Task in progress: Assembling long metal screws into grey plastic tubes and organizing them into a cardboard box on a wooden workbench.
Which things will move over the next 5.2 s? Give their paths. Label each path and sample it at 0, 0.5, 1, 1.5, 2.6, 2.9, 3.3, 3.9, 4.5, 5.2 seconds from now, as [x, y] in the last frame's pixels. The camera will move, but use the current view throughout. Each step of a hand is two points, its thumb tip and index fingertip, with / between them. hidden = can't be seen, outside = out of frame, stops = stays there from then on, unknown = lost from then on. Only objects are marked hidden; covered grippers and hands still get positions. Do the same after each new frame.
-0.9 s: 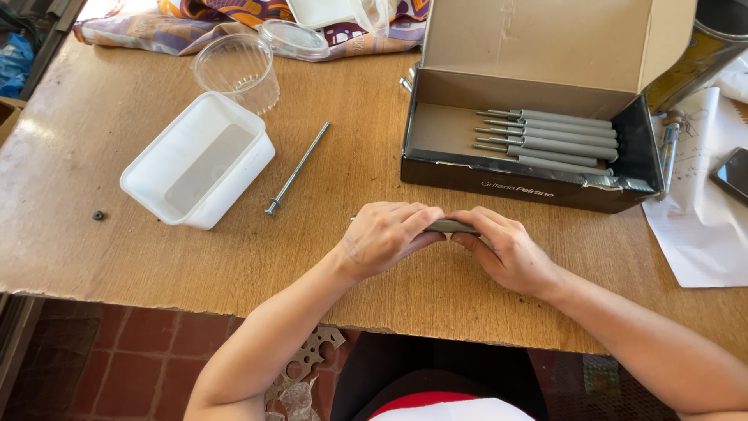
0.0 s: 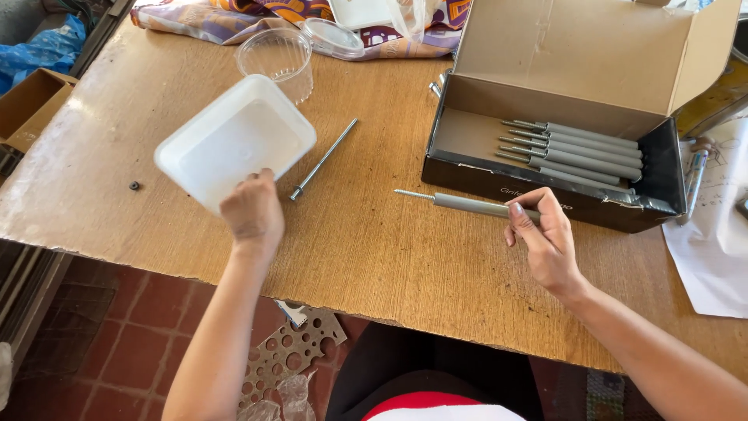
white rectangular plastic tub: [235, 143] [183, 153] stops
grey plastic tube with screw inserted: [470, 205] [607, 156] [570, 159] hidden hidden hidden hidden hidden hidden hidden
long metal screw: [324, 159] [324, 159] [329, 147] [325, 150] [325, 153] [321, 148] [331, 123] [564, 128] [527, 140] [527, 153]
bunch of grey tubes with screws: [575, 152] [575, 152] [575, 152] [568, 158] [559, 178] [556, 177] [555, 173] [559, 170] [565, 173] [568, 173]
left hand: [265, 191]/[264, 185] [300, 162]/[282, 142] [317, 163]/[309, 163] [318, 171]/[308, 172] [318, 173]/[309, 173] [315, 170]/[306, 170] [325, 155]/[317, 152] [522, 134]/[523, 125] [493, 145]/[496, 142] [486, 161]/[483, 160]
right hand: [517, 209]/[507, 209] [668, 148]/[669, 154] [611, 177]/[605, 176] [540, 191]/[552, 133] [568, 213]/[560, 162] [568, 206]/[556, 162] [561, 201]/[553, 156] [554, 198]/[555, 159] stops

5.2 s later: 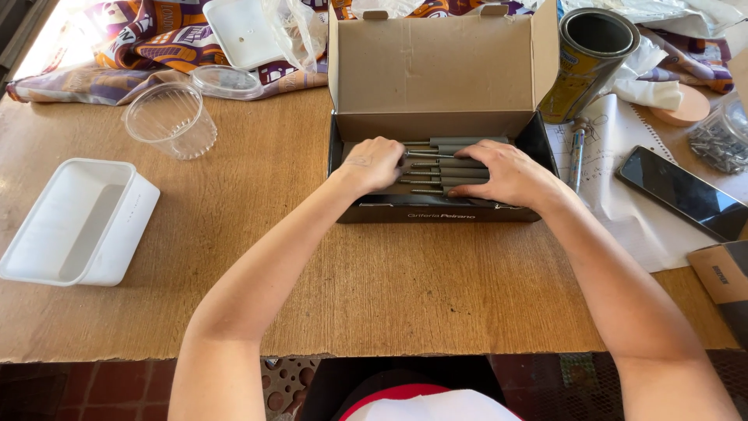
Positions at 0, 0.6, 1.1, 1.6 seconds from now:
left hand: [395, 170]/[393, 169] [407, 182]/[393, 161] [398, 185]/[408, 156] [393, 178]/[401, 152]

